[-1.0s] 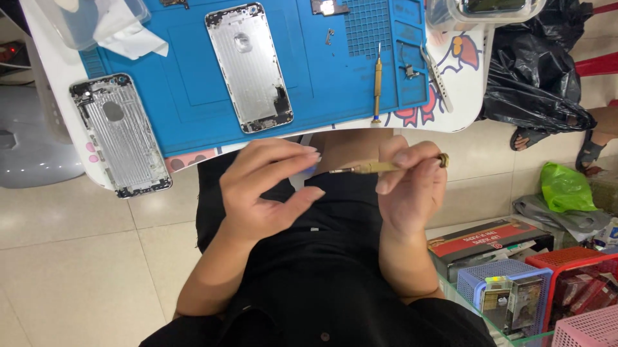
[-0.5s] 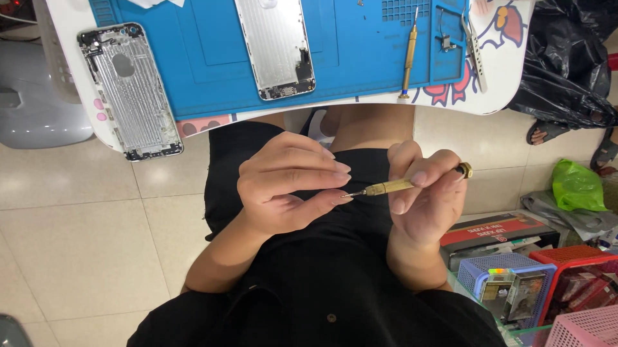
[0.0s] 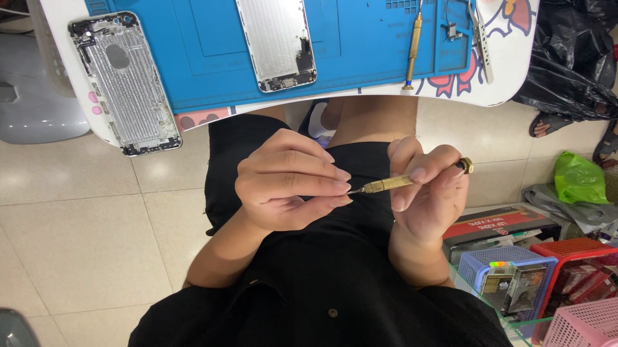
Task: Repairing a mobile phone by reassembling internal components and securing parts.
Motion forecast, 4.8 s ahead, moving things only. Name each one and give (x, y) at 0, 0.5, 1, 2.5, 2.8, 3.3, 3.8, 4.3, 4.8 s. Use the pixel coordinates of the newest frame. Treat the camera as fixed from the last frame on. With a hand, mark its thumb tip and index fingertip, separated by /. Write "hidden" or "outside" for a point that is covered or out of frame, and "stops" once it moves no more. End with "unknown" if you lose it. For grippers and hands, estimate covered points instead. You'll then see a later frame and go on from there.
gold precision screwdriver with black neck and brass cap: (410, 179) (413, 182) (414, 181) (411, 186) (413, 174) (378, 93) (353, 60) (346, 66) (345, 71)
left hand: (353, 198)/(342, 184) (354, 197)/(344, 183) (355, 198)/(345, 184) (357, 201)/(342, 187) (325, 199)/(314, 162) (281, 90)/(273, 68) (293, 74)/(281, 51) (294, 70)/(281, 53) (293, 69)/(281, 57)
right hand: (461, 176)/(418, 185) (466, 178)/(424, 185) (464, 179)/(423, 185) (439, 190)/(408, 181) (441, 176)/(411, 172) (376, 95)/(373, 92) (326, 61)/(333, 56) (317, 64)/(327, 61) (315, 66)/(326, 62)

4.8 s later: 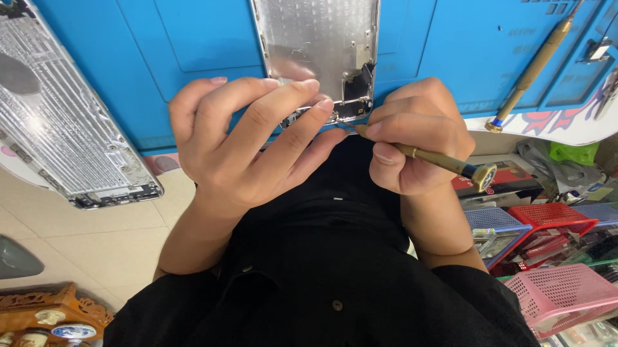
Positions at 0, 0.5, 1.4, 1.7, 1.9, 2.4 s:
gold precision screwdriver with black neck and brass cap: (422, 154) (404, 170) (362, 203) (362, 201) (369, 188) (372, 208)
left hand: (335, 121)/(319, 106) (331, 126)/(319, 107) (316, 142)/(303, 108) (310, 146)/(297, 112) stops
right hand: (376, 138)/(390, 122) (345, 162)/(365, 141) (344, 178)/(361, 197) (363, 197)/(370, 211) (346, 181)/(376, 192) (340, 202)/(366, 209)

